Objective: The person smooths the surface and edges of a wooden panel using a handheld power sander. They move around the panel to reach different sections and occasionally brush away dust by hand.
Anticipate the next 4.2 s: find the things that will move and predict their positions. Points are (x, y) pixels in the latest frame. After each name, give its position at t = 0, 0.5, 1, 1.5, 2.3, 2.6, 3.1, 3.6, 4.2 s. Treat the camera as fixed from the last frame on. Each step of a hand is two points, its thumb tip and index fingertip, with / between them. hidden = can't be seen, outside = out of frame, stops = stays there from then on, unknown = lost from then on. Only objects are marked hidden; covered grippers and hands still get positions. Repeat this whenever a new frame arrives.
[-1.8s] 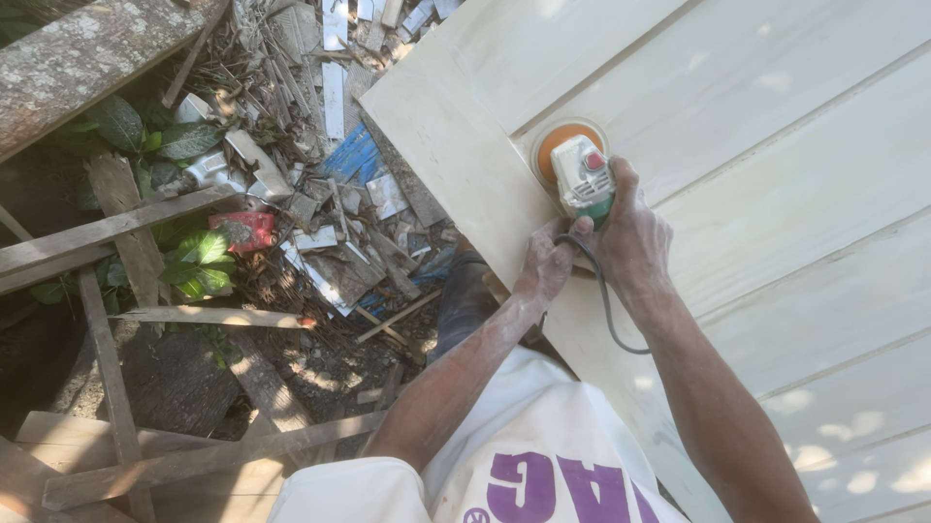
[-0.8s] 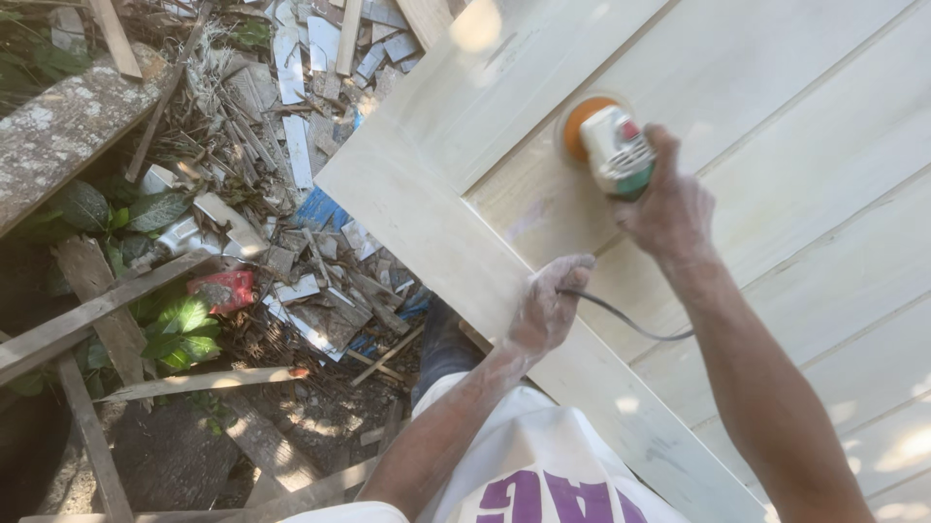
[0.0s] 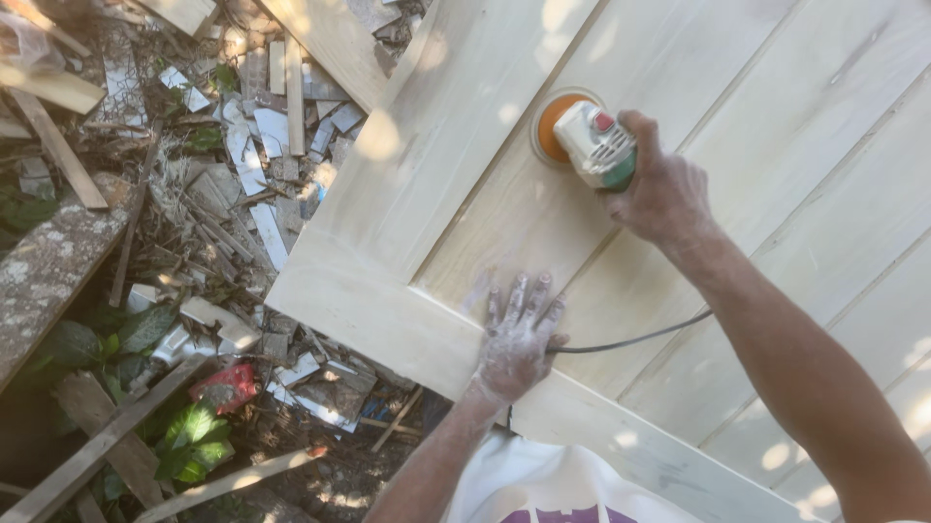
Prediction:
green angle grinder with orange sanding disc: (601, 150) outside outside outside (664, 111) (633, 122) (764, 59) (852, 323) (637, 395)
left hand: (562, 342)/(559, 300) (612, 305)/(617, 262) (659, 262)/(663, 219) (660, 264)/(661, 219) (643, 371)/(648, 328) (636, 390)/(649, 358) (641, 364)/(656, 337) (614, 472)/(629, 454) (558, 481)/(567, 467)
right hand: (601, 194)/(626, 120) (698, 31)/outside outside outside (652, 158)/(702, 80) (634, 172)/(666, 88) (745, 12)/(769, 18) (780, 327)/outside (615, 436)/(662, 379)

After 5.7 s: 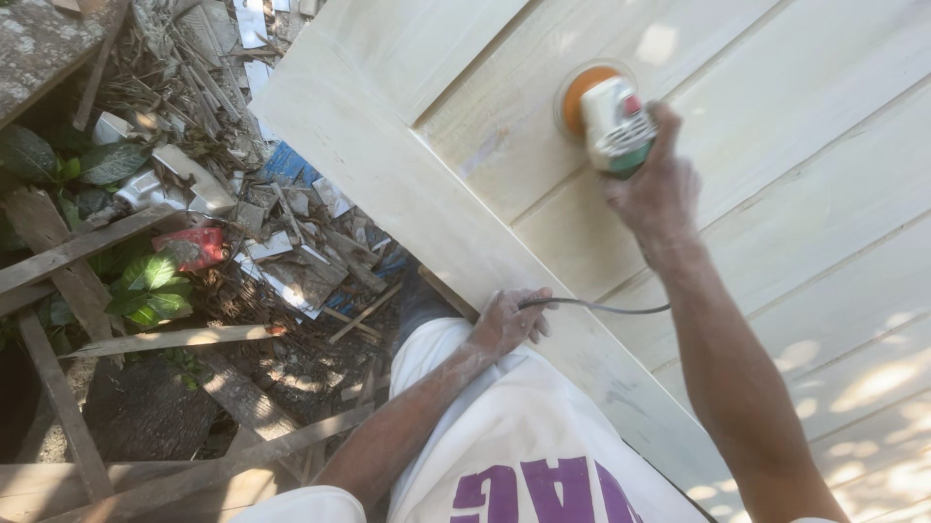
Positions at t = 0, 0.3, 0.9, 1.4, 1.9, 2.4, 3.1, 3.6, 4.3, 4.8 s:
green angle grinder with orange sanding disc: (620, 131) (595, 166) (538, 221) (559, 223) (709, 98) outside outside outside outside (549, 115)
left hand: (547, 297)/(552, 313) (548, 310)/(552, 314) (531, 333)/(549, 317) (534, 320)/(551, 309) (601, 257)/(598, 210) (722, 153)/(719, 97) (738, 113)/(729, 54) (606, 168)/(570, 118) (551, 175)/(510, 128) (510, 213)/(464, 174)
right hand: (603, 175)/(651, 114) (588, 202)/(629, 138) (539, 251)/(570, 192) (555, 254)/(590, 193) (688, 144)/(751, 72) outside outside outside (699, 19)/outside (559, 154)/(581, 76)

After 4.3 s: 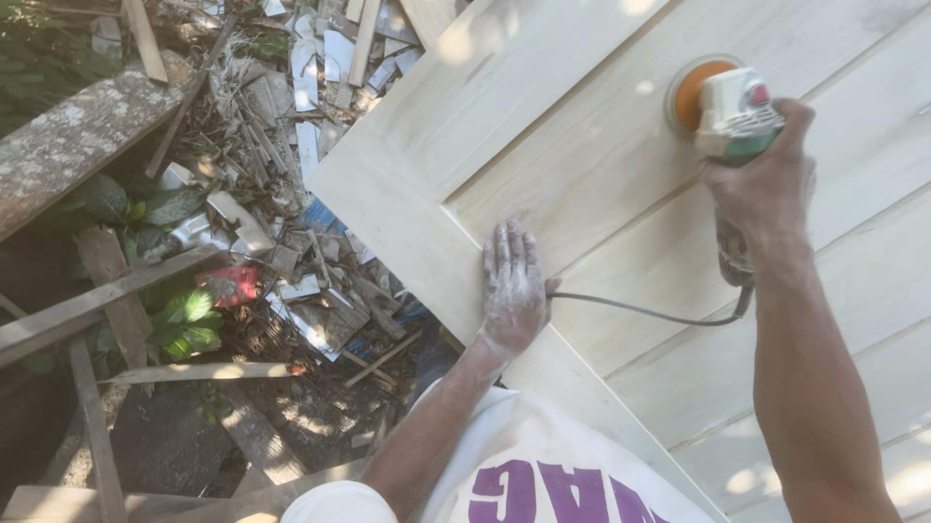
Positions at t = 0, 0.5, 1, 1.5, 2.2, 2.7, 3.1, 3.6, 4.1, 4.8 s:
green angle grinder with orange sanding disc: (738, 122) (563, 234) (558, 163) (415, 170) (549, 8) (375, 74) (313, 110) outside outside outside
left hand: (563, 284)/(528, 241) (523, 314)/(484, 276) (462, 297)/(421, 255) (424, 256)/(381, 219) (437, 195)/(396, 161) (374, 184)/(322, 161) (374, 176)/(323, 153) (478, 110)/(442, 64) (595, 6)/outside (566, 33)/outside
right hand: (696, 168)/(765, 109) (571, 266)/(592, 207) (534, 205)/(580, 145) (434, 206)/(430, 138) (530, 59)/outside (398, 115)/(390, 41) (346, 139)/(334, 65) outside outside outside

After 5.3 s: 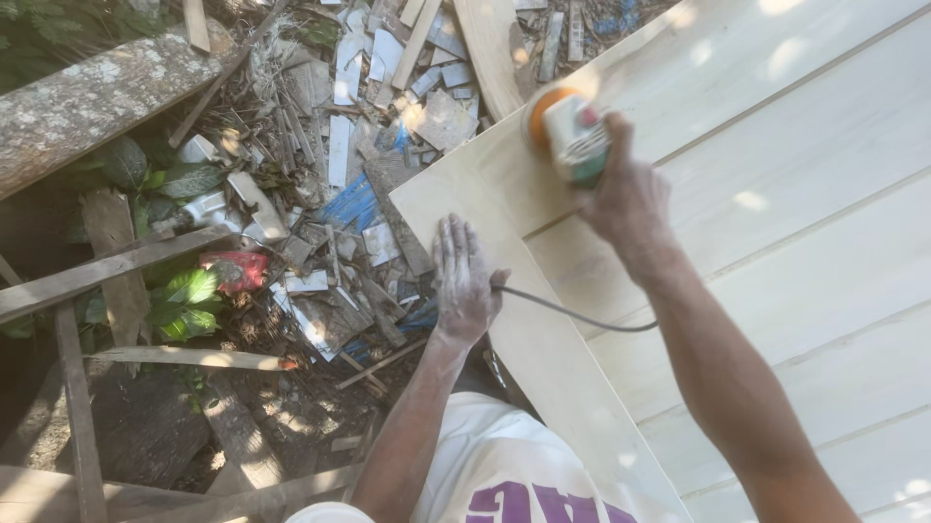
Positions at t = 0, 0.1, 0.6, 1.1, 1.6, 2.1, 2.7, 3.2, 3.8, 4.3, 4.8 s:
green angle grinder with orange sanding disc: (579, 144) (544, 167) (672, 160) outside outside (681, 171) (614, 252) (896, 134) outside outside (619, 231)
left hand: (510, 264)/(470, 221) (504, 270)/(465, 227) (615, 251)/(590, 195) (795, 201)/(795, 136) (810, 181)/(803, 121) (584, 289)/(550, 246) (568, 315)/(532, 269) (727, 243)/(708, 187) (847, 188)/(846, 129) (736, 208)/(732, 148) (580, 321)/(552, 274)
right hand: (579, 182)/(615, 118) (553, 205)/(579, 141) (667, 200)/(708, 142) outside outside (670, 210)/(721, 155) (615, 286)/(645, 232) (853, 171)/outside outside outside (622, 268)/(664, 213)

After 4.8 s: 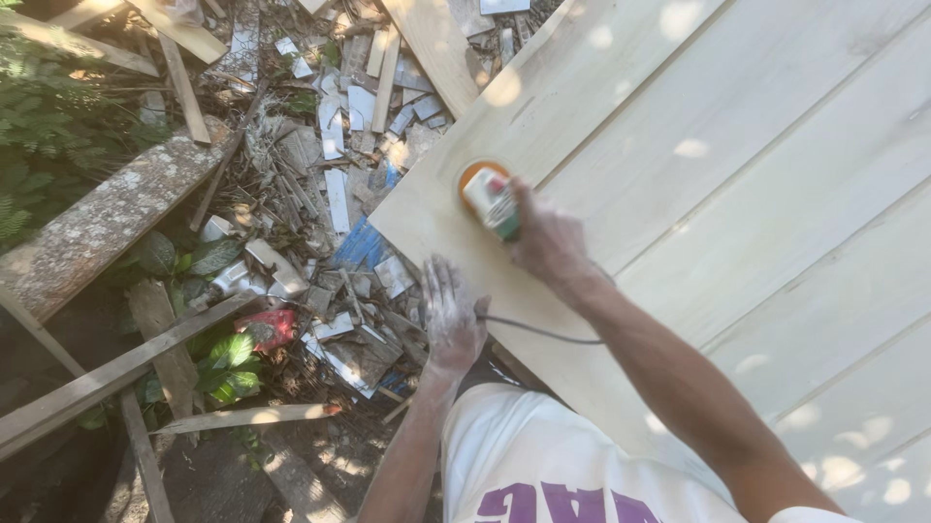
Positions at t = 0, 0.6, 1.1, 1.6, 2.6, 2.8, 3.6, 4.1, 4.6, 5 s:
green angle grinder with orange sanding disc: (493, 203) (644, 429) outside (517, 467) (734, 152) (760, 77) (753, 45) (757, 40) (749, 56) (694, 112)
left hand: (490, 293)/(452, 259) (445, 498)/(448, 493) outside/(636, 522) outside/(460, 476) (366, 363)/(372, 351) (429, 340)/(437, 323) (472, 303)/(474, 286) (470, 312)/(472, 292) (449, 321)/(451, 305) (386, 351)/(387, 343)
right hand: (512, 235)/(522, 176) (660, 437)/(652, 389) outside/(735, 519) (527, 450)/(529, 432) (705, 147)/(772, 145) (731, 73)/(794, 70) (766, 3)/(824, 7) (765, 5)/(820, 8) (739, 36)/(807, 33) (674, 100)/(740, 98)

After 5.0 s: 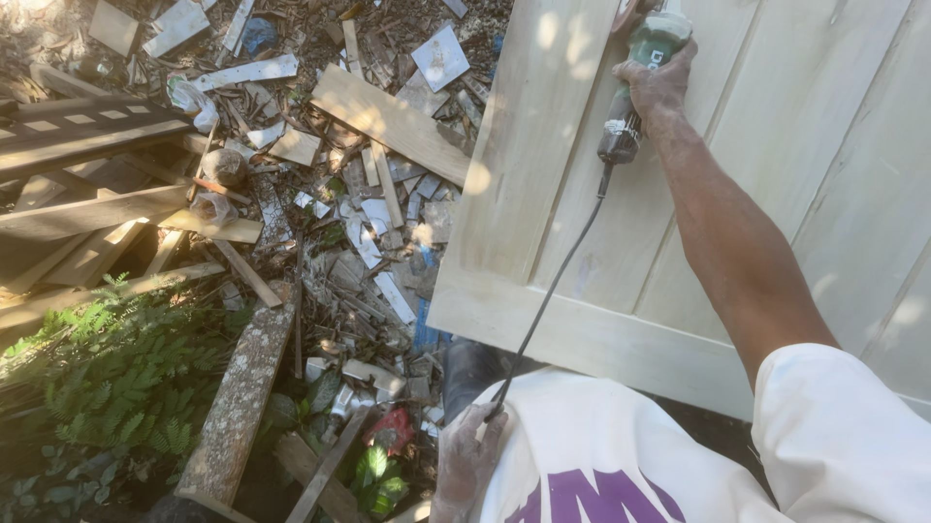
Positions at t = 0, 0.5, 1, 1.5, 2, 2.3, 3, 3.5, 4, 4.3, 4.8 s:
green angle grinder with orange sanding disc: (644, 70) (624, 179) (596, 285) (577, 346) (606, 316) (823, 422) (744, 345) (725, 347) (680, 355) stops
left hand: (504, 416)/(501, 409) (462, 479)/(461, 474) outside/(430, 515) outside outside outside/(467, 521) outside outside outside stops
right hand: (621, 72)/(678, 35) (597, 189)/(648, 160) (570, 297)/(619, 267) (551, 354)/(602, 324) (585, 325)/(636, 302) (825, 436)/(826, 378) (746, 368)/(725, 317) (723, 369)/(706, 325) (686, 377)/(666, 334) stops

